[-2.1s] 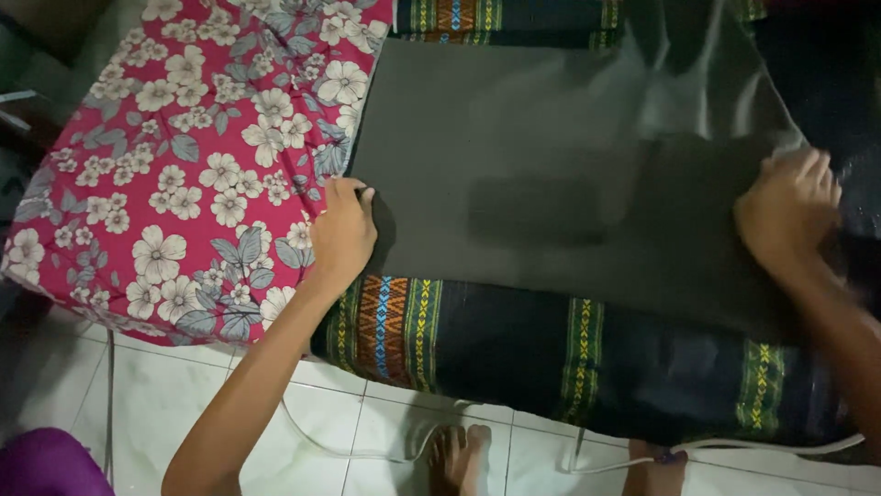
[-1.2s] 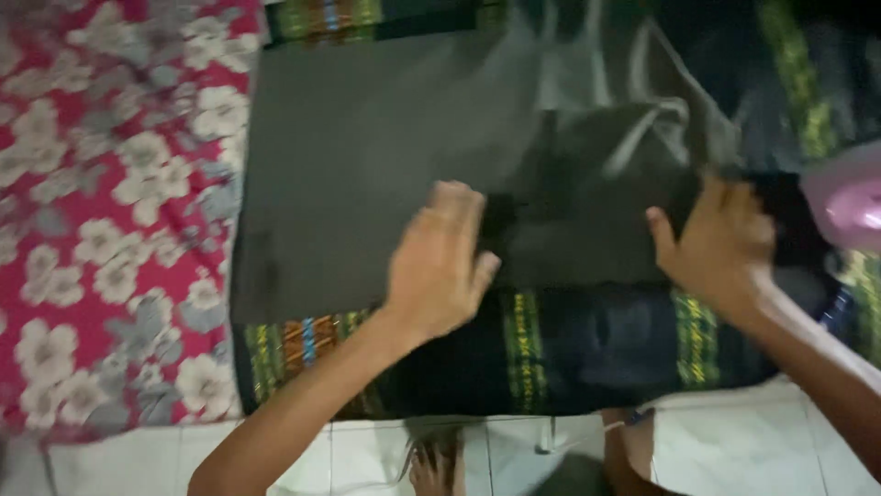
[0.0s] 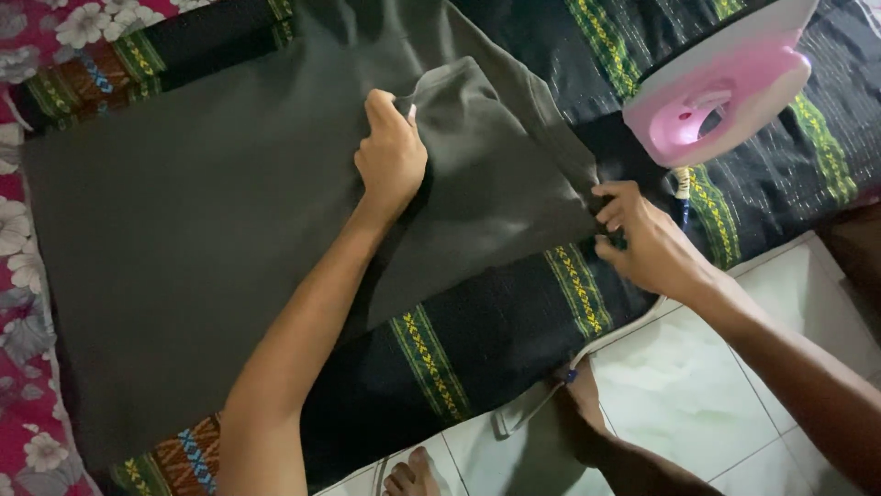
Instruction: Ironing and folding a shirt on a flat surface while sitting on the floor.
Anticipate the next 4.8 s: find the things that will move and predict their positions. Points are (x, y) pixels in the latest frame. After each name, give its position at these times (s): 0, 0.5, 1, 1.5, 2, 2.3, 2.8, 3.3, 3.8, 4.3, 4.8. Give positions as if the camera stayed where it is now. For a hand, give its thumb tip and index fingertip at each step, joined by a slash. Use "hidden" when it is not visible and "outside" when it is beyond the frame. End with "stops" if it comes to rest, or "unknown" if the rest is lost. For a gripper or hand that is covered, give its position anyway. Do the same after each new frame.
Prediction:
dark grey T-shirt: (310, 207) (313, 201) (321, 205) (315, 208) (329, 203) (352, 203) (320, 203) (314, 199) (321, 206) stops
pink and white electric iron: (719, 90) (719, 90) (719, 90) (719, 90) (719, 90) (719, 90) (719, 90) (719, 90) (719, 90) (741, 70) (516, 247)
left hand: (415, 112)/(394, 101) (412, 118)/(383, 106) (392, 122)/(363, 97) (387, 130)/(341, 106) (362, 209)/(324, 170) (333, 274)/(319, 276) (134, 354)/(99, 364) (64, 377)/(21, 372) (481, 254)/(486, 226) (610, 238)/(595, 173) (453, 261)/(425, 211)
right hand: (598, 246)/(600, 198) (606, 215)/(603, 163) (470, 63)/(479, 64) (453, 85)/(477, 77) (426, 183)/(433, 138) (393, 325)/(374, 242) (265, 387)/(227, 318) (210, 468)/(151, 417) (711, 155)/(778, 122) (741, 117)/(778, 89) (514, 232)/(511, 164)

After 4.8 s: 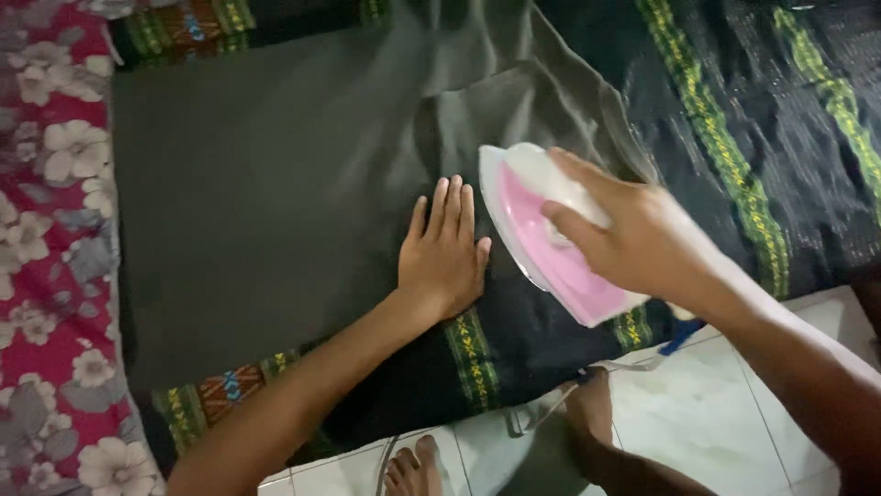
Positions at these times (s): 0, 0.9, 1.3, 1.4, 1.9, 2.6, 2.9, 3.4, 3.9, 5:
dark grey T-shirt: (372, 179) (372, 179) (372, 179) (372, 179) (372, 179) (372, 179) (372, 179) (368, 166) (355, 164) (362, 172)
pink and white electric iron: (553, 231) (504, 172) (612, 120) (627, 112) (329, 318) (78, 369) (161, 348) (654, 246) (691, 227) (548, 232)
left hand: (486, 240)/(466, 186) (452, 158)/(432, 114) (445, 167)/(425, 117) (444, 163)/(420, 117) (289, 307)/(270, 270) outside (82, 291)/(24, 266) (530, 109)/(497, 51) (523, 72)/(511, 44) (481, 221)/(469, 170)
right hand: (558, 214)/(564, 148) (492, 121)/(507, 84) (595, 63)/(616, 16) (609, 62)/(632, 11) (337, 247)/(348, 186) (27, 334)/(74, 292) (160, 282)/(170, 238) (655, 229)/(686, 197) (685, 205)/(712, 165) (547, 209)/(567, 142)

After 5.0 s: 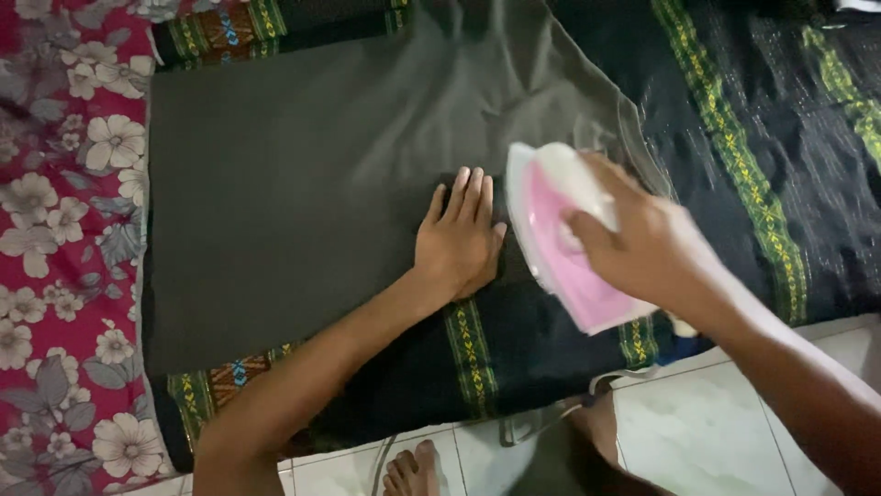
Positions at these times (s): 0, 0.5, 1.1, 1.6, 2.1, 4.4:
dark grey T-shirt: (392, 179) (392, 179) (392, 179) (392, 179) (406, 175) (426, 196)
pink and white electric iron: (578, 237) (646, 222) (800, 115) (785, 132) (699, 180) (699, 180)
left hand: (505, 227)/(496, 176) (495, 229)/(477, 177) (459, 244)/(431, 178) (483, 224)/(461, 165) (280, 113)/(257, 64) (183, 173)/(181, 152)
right hand: (575, 216)/(598, 153) (640, 187)/(662, 138) (830, 135)/(871, 93) (762, 186)/(821, 162) (532, 90)/(548, 51) (670, 94)/(672, 89)

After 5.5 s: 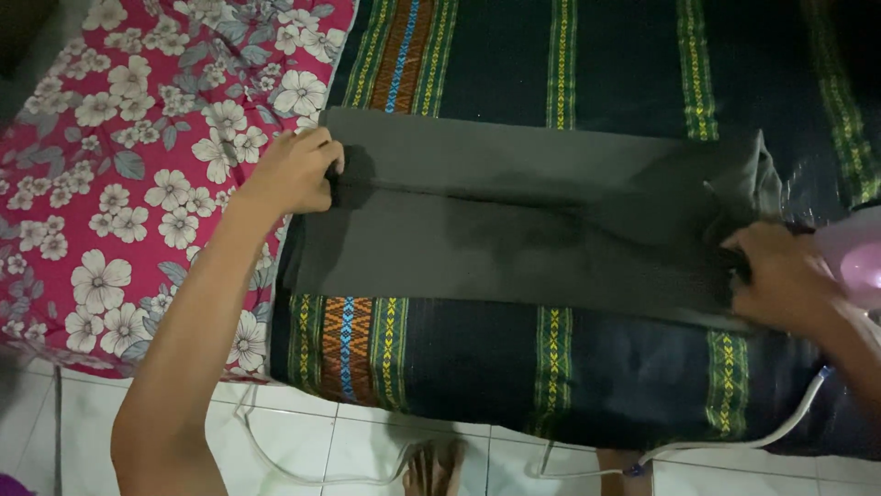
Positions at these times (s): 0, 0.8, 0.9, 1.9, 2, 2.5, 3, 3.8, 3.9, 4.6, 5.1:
dark grey T-shirt: (537, 215) (530, 204) (529, 204) (531, 201) (523, 202) (527, 199) (528, 200) (516, 205) (517, 206) (520, 200) (521, 199)
left hand: (319, 183)/(333, 167) (344, 196)/(350, 183) (344, 197)/(351, 182) (368, 197)/(369, 169) (408, 200)/(402, 167) (684, 224)/(712, 149) (628, 303)/(641, 282) (660, 256)/(657, 188) (660, 258)/(661, 187) (661, 318)/(662, 297) (671, 298)/(659, 281)
right hand: (742, 295)/(744, 241) (528, 215)/(531, 216) (529, 212)/(531, 212) (552, 201)/(556, 167) (595, 202)/(611, 152) (727, 273)/(737, 250) (725, 192)/(750, 191) (730, 162)/(740, 131) (738, 163)/(749, 126) (705, 186)/(737, 190) (728, 212)/(780, 195)

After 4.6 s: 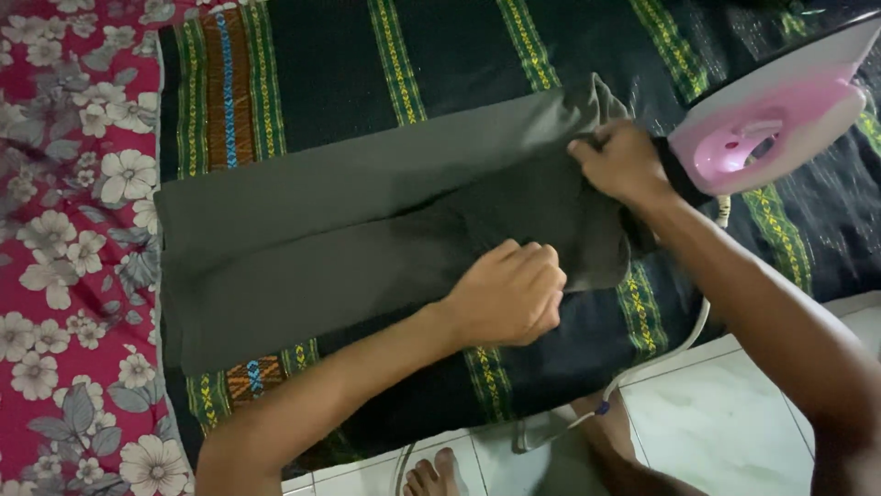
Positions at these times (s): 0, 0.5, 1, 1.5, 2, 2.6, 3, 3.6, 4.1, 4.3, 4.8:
pink and white electric iron: (768, 121) (768, 121) (768, 121) (768, 121) (768, 121) (768, 121) (768, 121) (768, 121) (764, 137) (618, 250) (645, 248)
left hand: (556, 303)/(549, 283) (562, 278)/(547, 265) (586, 161)/(597, 129) (597, 148)/(603, 116) (494, 265)/(520, 211) (504, 265)/(495, 249) (554, 230)/(517, 165) (545, 306)/(544, 284) (553, 293)/(540, 277) (542, 245)/(520, 190) (524, 261)/(503, 202)
right hand: (570, 153)/(600, 147) (596, 172)/(632, 144) (596, 223)/(644, 183) (626, 261)/(646, 226) (667, 226)/(662, 197) (618, 282)/(636, 251) (543, 137)/(589, 87) (727, 176)/(812, 150) (757, 151)/(765, 116) (630, 214)/(644, 184) (629, 213)/(663, 171)

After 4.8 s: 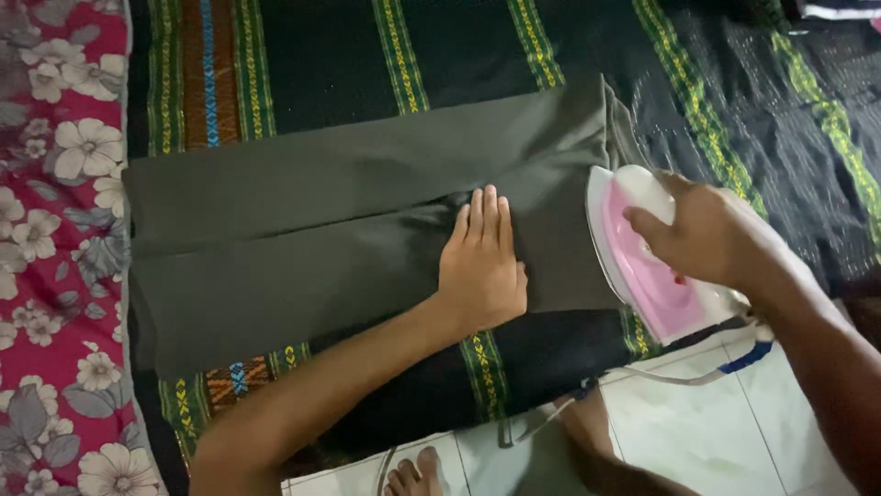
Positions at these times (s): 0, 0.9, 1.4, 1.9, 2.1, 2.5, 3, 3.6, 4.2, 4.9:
pink and white electric iron: (654, 255) (649, 146) (642, 142) (619, 148) (630, 146) (546, 202) (385, 214) (213, 231) (259, 205) (199, 229)
left hand: (518, 262)/(499, 199) (538, 155)/(517, 106) (516, 159)/(479, 115) (418, 199)/(375, 158) (385, 229)/(345, 185) (336, 258)/(294, 208) (248, 217)/(203, 177) (136, 234)/(103, 195) (142, 223)/(116, 186) (172, 199)/(161, 157)
right hand: (628, 216)/(662, 174) (628, 103)/(663, 76) (626, 79)/(651, 95) (610, 79)/(639, 71) (614, 70)/(628, 72) (498, 123)/(535, 123) (339, 149)/(370, 139) (166, 170)/(207, 160) (222, 144)/(263, 145) (159, 169)/(210, 168)

